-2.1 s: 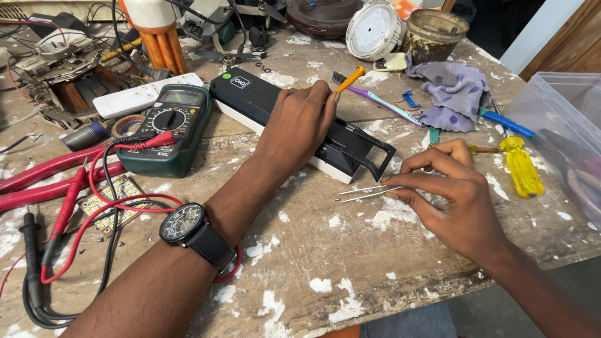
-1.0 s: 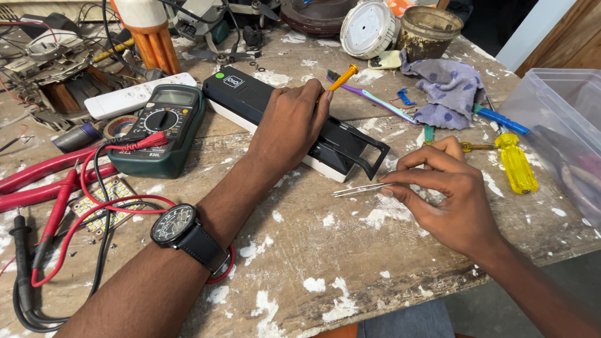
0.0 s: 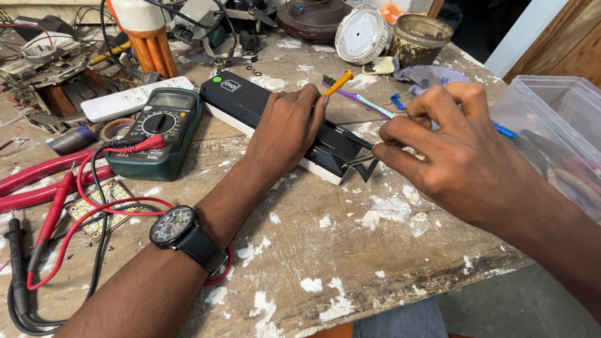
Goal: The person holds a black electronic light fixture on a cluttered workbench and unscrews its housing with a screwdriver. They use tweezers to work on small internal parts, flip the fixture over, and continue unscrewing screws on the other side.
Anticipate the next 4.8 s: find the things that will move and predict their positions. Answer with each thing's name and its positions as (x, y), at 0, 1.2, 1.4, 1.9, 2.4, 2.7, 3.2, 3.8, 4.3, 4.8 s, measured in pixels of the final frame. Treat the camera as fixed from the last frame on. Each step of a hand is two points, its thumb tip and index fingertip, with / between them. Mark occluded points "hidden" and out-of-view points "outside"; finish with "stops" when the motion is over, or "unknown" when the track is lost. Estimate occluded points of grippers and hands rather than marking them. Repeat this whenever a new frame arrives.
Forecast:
orange precision screwdriver: (331, 90) (330, 90) (330, 90) (331, 88) (334, 86) (337, 82) (347, 75) (353, 122) (360, 115) (359, 116)
metal tweezers: (389, 154) (386, 156) (386, 156) (427, 107) (415, 158) (407, 156) (407, 150) stops
left hand: (326, 101)/(313, 106) (327, 101)/(314, 106) (326, 102)/(313, 108) (327, 100)/(315, 104) (328, 97)/(315, 102) (331, 92)/(326, 88) (333, 95)/(334, 91) (334, 107)/(329, 108) stops
right hand: (400, 165)/(381, 152) (394, 165)/(376, 151) (404, 155)/(382, 147) (419, 113)/(425, 97) (405, 161)/(414, 152) (395, 160)/(404, 147) (349, 77)/(338, 74) (351, 131)/(349, 122) (356, 123)/(354, 114) (354, 126)/(352, 115)

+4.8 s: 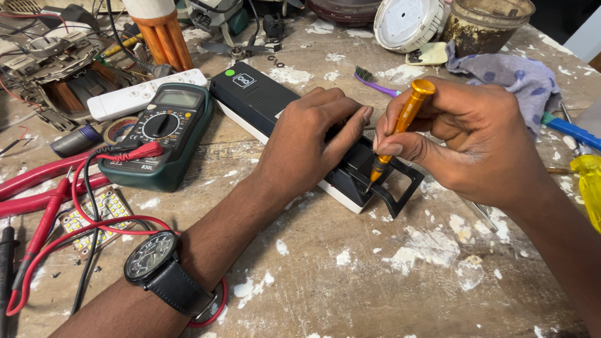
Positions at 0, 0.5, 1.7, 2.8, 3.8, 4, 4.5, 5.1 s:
left hand: (365, 118)/(357, 122) (365, 118)/(358, 122) (397, 147)/(394, 106) (379, 163)/(391, 154) (372, 180)/(379, 166) (372, 174)/(385, 164) (375, 195)/(378, 171) (376, 184)/(381, 170)
right hand: (388, 148)/(386, 131) (389, 153)/(388, 136) (380, 174)/(383, 153) (400, 140)/(393, 106) (389, 146)/(394, 94) (392, 146)/(404, 94) stops

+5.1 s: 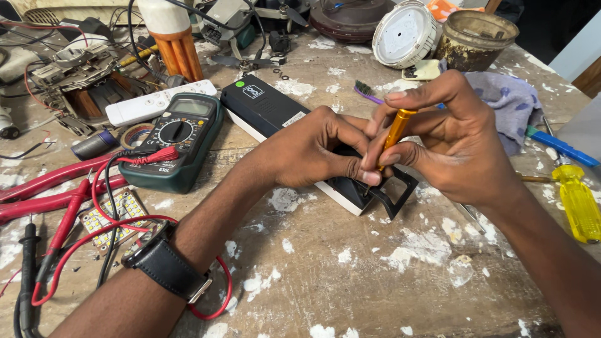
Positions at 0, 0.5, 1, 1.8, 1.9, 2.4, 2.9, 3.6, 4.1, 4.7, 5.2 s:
right hand: (388, 153)/(399, 106) (392, 150)/(398, 109) (396, 139)/(402, 112) (389, 146)/(401, 108) (390, 152)/(401, 111) (397, 140)/(405, 108) (389, 153)/(401, 108) (399, 146)/(403, 106) (379, 159)/(379, 112) (396, 146)/(397, 110) (388, 153)/(386, 105)

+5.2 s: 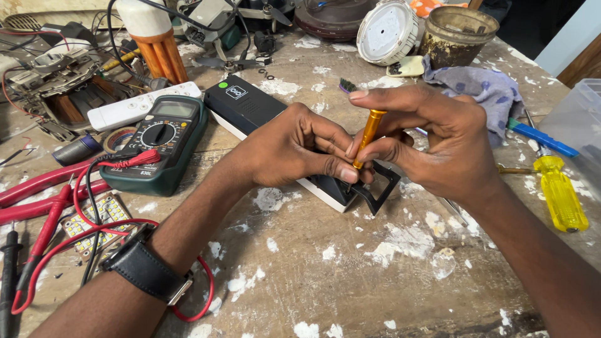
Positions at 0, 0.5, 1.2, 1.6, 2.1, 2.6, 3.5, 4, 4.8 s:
orange precision screwdriver: (364, 146) (366, 148) (366, 146) (365, 148) (398, 114) (398, 124) (417, 122) (413, 132) (410, 140)
left hand: (351, 178)/(363, 167) (353, 187)/(365, 167) (354, 179)/(365, 171) (350, 188)/(359, 175) (354, 186)/(366, 162) (371, 224)/(377, 167) (367, 145)/(355, 156) (322, 122)/(304, 124) (321, 135)/(305, 125)
right hand: (363, 149)/(357, 101) (371, 139)/(364, 111) (364, 147)/(362, 105) (363, 147)/(354, 105) (402, 90)/(411, 52) (383, 92)/(386, 67) (393, 164)/(393, 152) (400, 179)/(395, 163) (397, 186)/(395, 174)

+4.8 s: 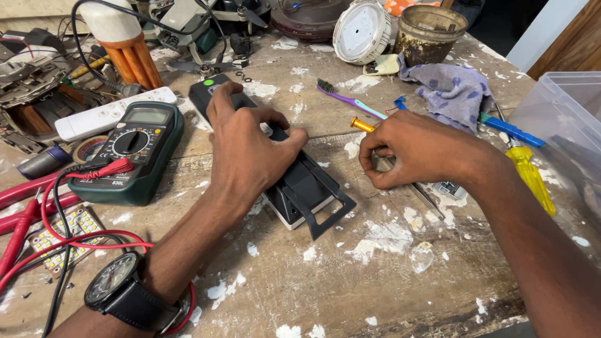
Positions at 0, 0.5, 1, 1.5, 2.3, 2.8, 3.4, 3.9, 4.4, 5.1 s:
black and white light fixture: (261, 150) (293, 155) stops
orange precision screwdriver: (384, 138) (374, 135) (377, 115) (383, 107) (365, 156) (358, 166) (353, 168) (351, 147) (344, 145) (333, 158)
tiny screw: hidden (345, 149) (334, 137) (329, 127) (329, 206) (324, 217) (323, 220) hidden hidden hidden
left hand: (296, 137)/(280, 127) (315, 150)/(308, 131) (325, 147)/(325, 134) (320, 134)/(320, 126) (321, 136)/(324, 128) (320, 132)/(318, 131) (320, 131)/(318, 131) (317, 131)/(321, 128) (315, 127)/(315, 139) (314, 127)/(316, 137)
right hand: (373, 184)/(371, 172) (360, 174)/(357, 166) (344, 145)/(342, 132) (341, 134)/(335, 118) (342, 204)/(330, 199) (340, 220)/(331, 214) (337, 223)/(332, 215) (328, 163)/(305, 153) (335, 149)/(327, 82) (326, 166)/(314, 112)

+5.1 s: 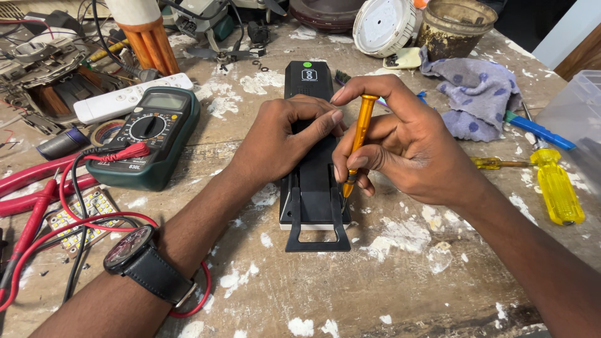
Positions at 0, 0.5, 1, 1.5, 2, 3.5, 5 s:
orange precision screwdriver: (357, 150) (358, 168) (360, 172) (356, 171) (357, 172) (359, 173) (365, 167)
left hand: (336, 117)/(336, 128) (334, 120)/(338, 119) (336, 121)/(338, 119) (335, 120)/(336, 121) (336, 119)/(338, 119) (336, 117)/(336, 129) (367, 151)/(383, 161)
right hand: (348, 158)/(340, 101) (365, 189)/(343, 138) (361, 179)/(350, 145) (358, 181)/(339, 145) (350, 200)/(341, 142) (356, 195)/(352, 155) (362, 197)/(371, 167)

